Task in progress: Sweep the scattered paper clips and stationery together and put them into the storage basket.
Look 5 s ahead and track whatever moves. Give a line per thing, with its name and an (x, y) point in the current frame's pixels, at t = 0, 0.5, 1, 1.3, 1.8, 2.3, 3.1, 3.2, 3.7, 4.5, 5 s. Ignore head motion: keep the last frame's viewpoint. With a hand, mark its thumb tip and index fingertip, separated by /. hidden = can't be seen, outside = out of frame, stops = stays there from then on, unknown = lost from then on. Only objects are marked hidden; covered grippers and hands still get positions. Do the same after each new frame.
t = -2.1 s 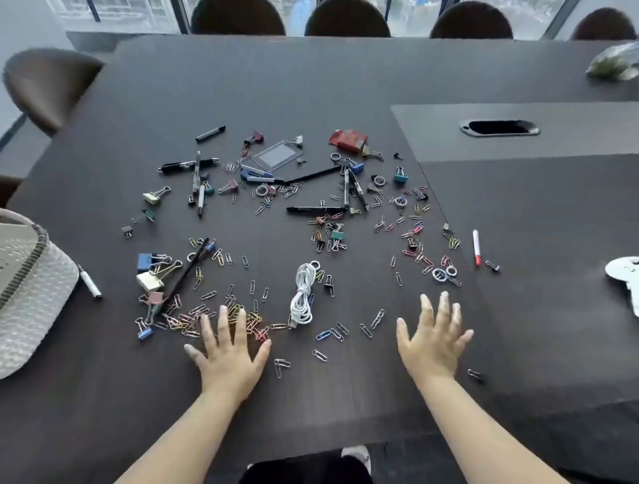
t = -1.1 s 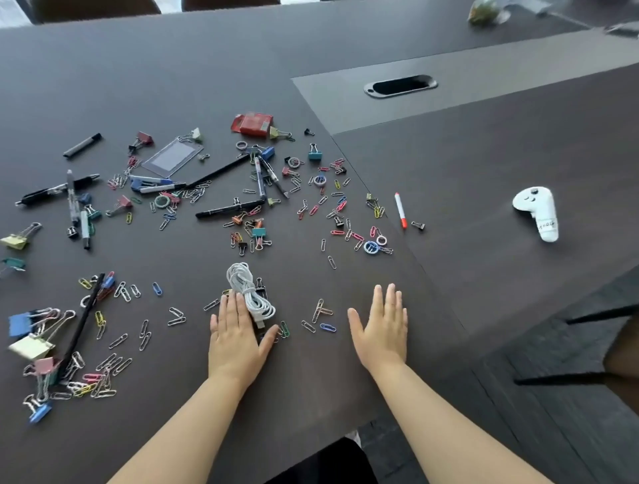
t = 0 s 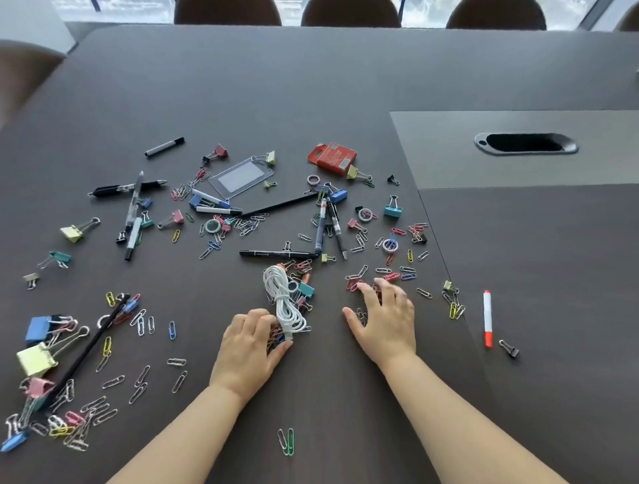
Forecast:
coiled white cable: (285, 298) (285, 298) (285, 298) (285, 298) (285, 298) (285, 298) (291, 306) (289, 315) (203, 203) (243, 162) (180, 173)
clear plastic card holder: (240, 177) (240, 177) (240, 177) (240, 177) (240, 177) (240, 177) (240, 177) (240, 177) (240, 177) (247, 169) (190, 177)
small red box: (332, 158) (332, 158) (332, 158) (332, 158) (332, 158) (332, 158) (332, 158) (332, 158) (332, 158) (327, 166) (291, 166)
bunch of colored paper clips: (272, 334) (274, 347) outside outside outside hidden hidden hidden hidden hidden hidden
handful of mixed clips: (371, 289) (350, 330) outside outside outside hidden hidden hidden hidden hidden hidden
left hand: (288, 340)/(274, 323) (278, 345)/(261, 362) outside outside outside outside (261, 308)/(295, 277) (267, 297)/(294, 278) (208, 212)/(197, 210) (253, 189)/(229, 167) (188, 186)/(180, 183)
right hand: (347, 307)/(360, 286) (331, 329)/(350, 339) outside outside outside outside (331, 313)/(322, 305) (330, 300)/(321, 292) (284, 209)/(282, 201) (320, 175)/(345, 153) (279, 165)/(302, 164)

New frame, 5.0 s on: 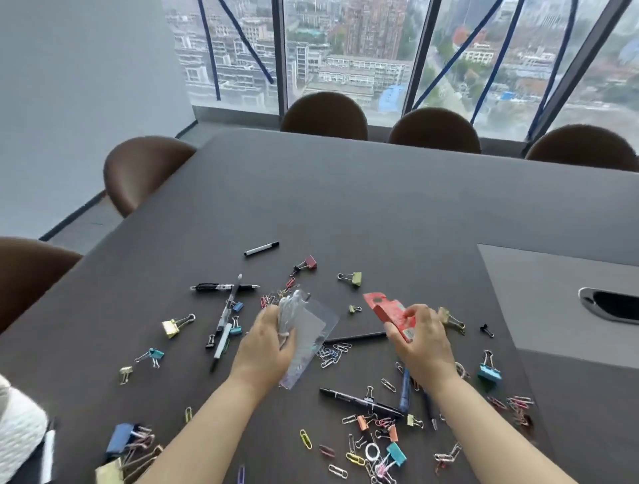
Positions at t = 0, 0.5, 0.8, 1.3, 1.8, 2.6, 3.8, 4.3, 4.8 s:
coiled white cable: (289, 311) outside outside outside stops
clear plastic card holder: (308, 337) outside outside outside outside hidden hidden hidden hidden
small red box: (390, 313) (83, 394) outside outside outside outside stops
black pencil: outside outside outside outside outside outside outside outside (203, 454)
pink binder clip with paper clips: outside outside outside hidden hidden hidden outside outside (180, 444)
large yellow binder clip: (110, 473) (110, 473) (110, 473) (110, 473) (110, 473) (110, 473) outside (190, 483) (194, 435)
left hand: (293, 327)/(287, 324) outside outside outside outside outside outside outside/(197, 441) (196, 463)/(197, 412)
right hand: (387, 324)/(403, 315) (23, 457)/(88, 405) outside outside outside outside outside outside/(242, 467) (214, 451)/(235, 422)

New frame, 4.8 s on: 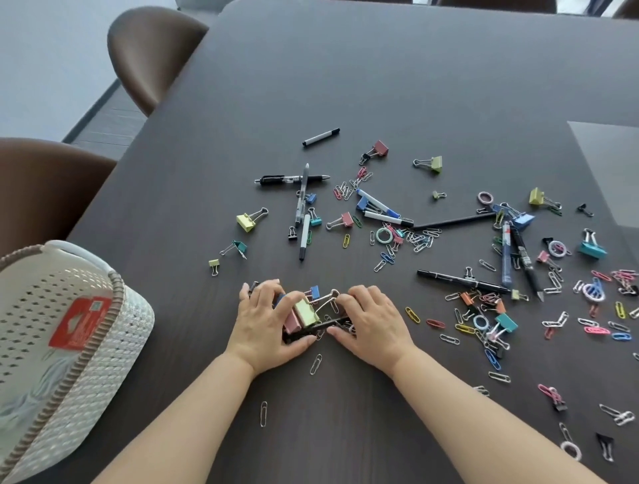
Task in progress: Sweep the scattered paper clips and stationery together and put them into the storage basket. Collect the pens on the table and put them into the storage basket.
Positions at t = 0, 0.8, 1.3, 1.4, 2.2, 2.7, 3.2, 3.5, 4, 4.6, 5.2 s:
white marker with black cap: hidden (257, 313) (175, 328) (156, 331) outside hidden hidden hidden hidden hidden hidden
black pencil: (318, 328) (376, 310) (277, 268) (226, 270) outside outside hidden hidden hidden hidden hidden
long black pencil: (454, 221) (454, 221) (454, 221) (454, 221) (454, 221) (454, 221) (454, 221) (454, 221) (454, 221) (472, 217) (349, 185)
black marker pen: (463, 282) (463, 282) (463, 282) (463, 282) (463, 282) (463, 282) (463, 282) (463, 282) (473, 280) (468, 212) (343, 192)
blue gel pen: (506, 254) (506, 254) (506, 254) (506, 254) (506, 254) (506, 254) (506, 254) (506, 254) (506, 254) (506, 254) (457, 212)
black gel pen: (526, 262) (526, 262) (526, 262) (526, 262) (526, 262) (526, 262) (526, 262) (526, 262) (526, 262) (526, 231) (459, 206)
pink binder clip with paper clips: (292, 321) (293, 335) (73, 342) (12, 337) (34, 432) hidden hidden hidden hidden hidden hidden
left hand: (313, 336)/(301, 295) (306, 335)/(286, 326) (122, 319)/(82, 321) (55, 324)/(20, 332) outside outside (331, 350)/(329, 342) (464, 352)/(456, 309) (447, 279)/(457, 265) (456, 221)/(450, 207) (333, 214)/(333, 204)
right hand: (329, 326)/(340, 302) (387, 314)/(410, 340) (286, 285)/(319, 307) (238, 286)/(277, 305) (11, 390)/(24, 348) outside/(11, 315) (425, 365)/(415, 342) (552, 404)/(552, 374) (549, 294)/(548, 274) (519, 244)/(526, 246) (458, 223)/(464, 222)

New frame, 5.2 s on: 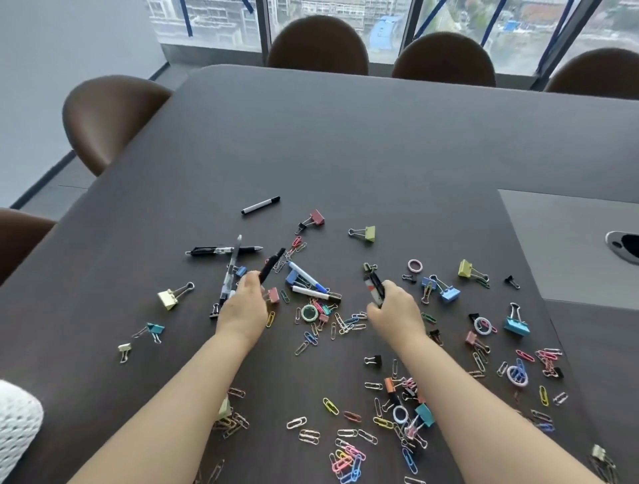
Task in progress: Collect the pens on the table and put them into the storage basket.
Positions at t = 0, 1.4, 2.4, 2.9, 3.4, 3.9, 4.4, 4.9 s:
white storage basket: (18, 424) (18, 424) (18, 424) (18, 424) (18, 424) (18, 424) (18, 424) (39, 371)
long black pencil: (274, 261) (240, 248) (205, 225) (204, 222) (125, 232) outside hidden hidden
black marker pen: (268, 268) (234, 254) (204, 232) (204, 229) (127, 243) outside hidden hidden
blue gel pen: (374, 292) (301, 268) (262, 227) (246, 218) (255, 252) (47, 358) outside outside
black gel pen: (378, 285) (302, 262) (262, 222) (246, 212) (257, 244) (55, 339) outside outside
black retractable pen: (224, 250) (224, 250) (180, 248) (181, 249) (125, 248) outside hidden hidden
translucent grey pen: (231, 268) hidden (210, 232) (210, 230) (132, 244) outside hidden hidden
white marker with black cap: (261, 205) (261, 205) (261, 205) (264, 227) (268, 259) (85, 355) outside hidden
left hand: (253, 293)/(257, 281) (234, 268)/(220, 269) (196, 242)/(189, 238) (196, 240)/(189, 232) (128, 267)/(122, 263) outside outside outside
right hand: (378, 303)/(382, 304) (304, 277)/(303, 275) (269, 230)/(266, 223) (268, 220)/(262, 215) (258, 261)/(268, 268) (51, 371)/(63, 369) outside outside

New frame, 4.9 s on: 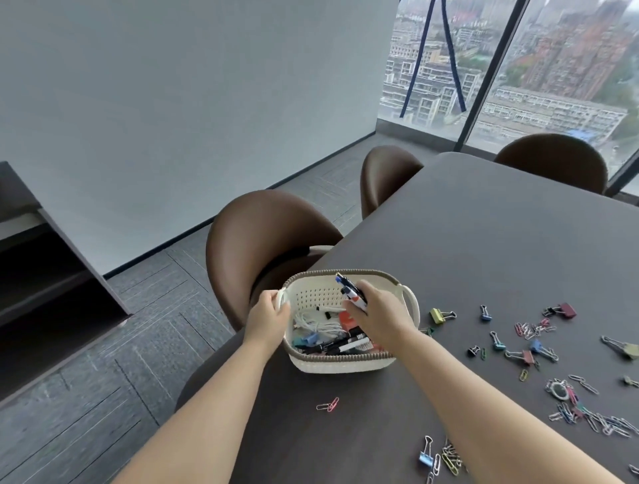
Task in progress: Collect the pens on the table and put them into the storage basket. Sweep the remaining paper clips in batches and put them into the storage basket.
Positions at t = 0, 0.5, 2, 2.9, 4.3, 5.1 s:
white storage basket: (346, 320) (350, 320) (329, 311) stops
white marker with red cap: hidden hidden outside outside outside (361, 337)
blue gel pen: (353, 296) (331, 316) hidden hidden hidden hidden
black gel pen: (350, 287) (332, 310) hidden hidden hidden hidden
left hand: (285, 299)/(279, 295) (293, 292)/(284, 288) outside outside outside (336, 403)/(330, 414)
right hand: (345, 296)/(355, 297) (328, 322)/(330, 296) outside outside outside (402, 328)/(394, 306)

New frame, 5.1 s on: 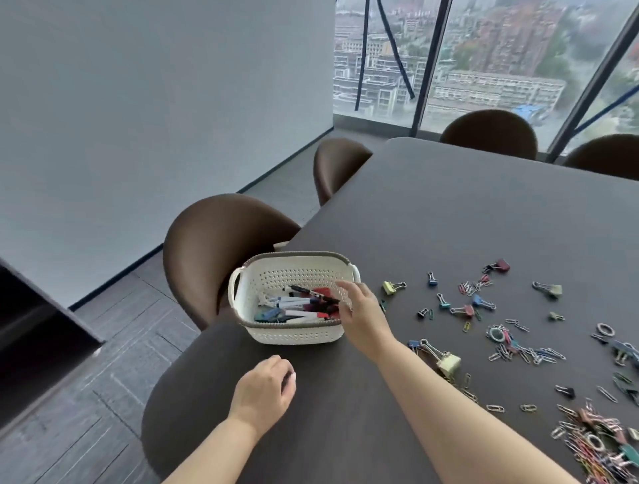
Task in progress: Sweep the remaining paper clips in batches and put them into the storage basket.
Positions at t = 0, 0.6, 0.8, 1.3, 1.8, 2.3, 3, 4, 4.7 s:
large yellow binder clip: (448, 364) (448, 364) (454, 367) (474, 356) (499, 367) stops
pile of paper clips and binder clips: (597, 442) (597, 442) (597, 442) (598, 439) (598, 439) (623, 450) outside outside outside
left hand: (290, 377)/(287, 389) (462, 410)/(447, 358) (486, 446)/(474, 378) (525, 437)/(505, 378) (601, 455)/(577, 400) outside outside outside outside/(633, 424)
right hand: (343, 300)/(336, 281) outside/(589, 469) (519, 474)/(576, 453) outside/(615, 470) (627, 472)/outside outside outside outside outside

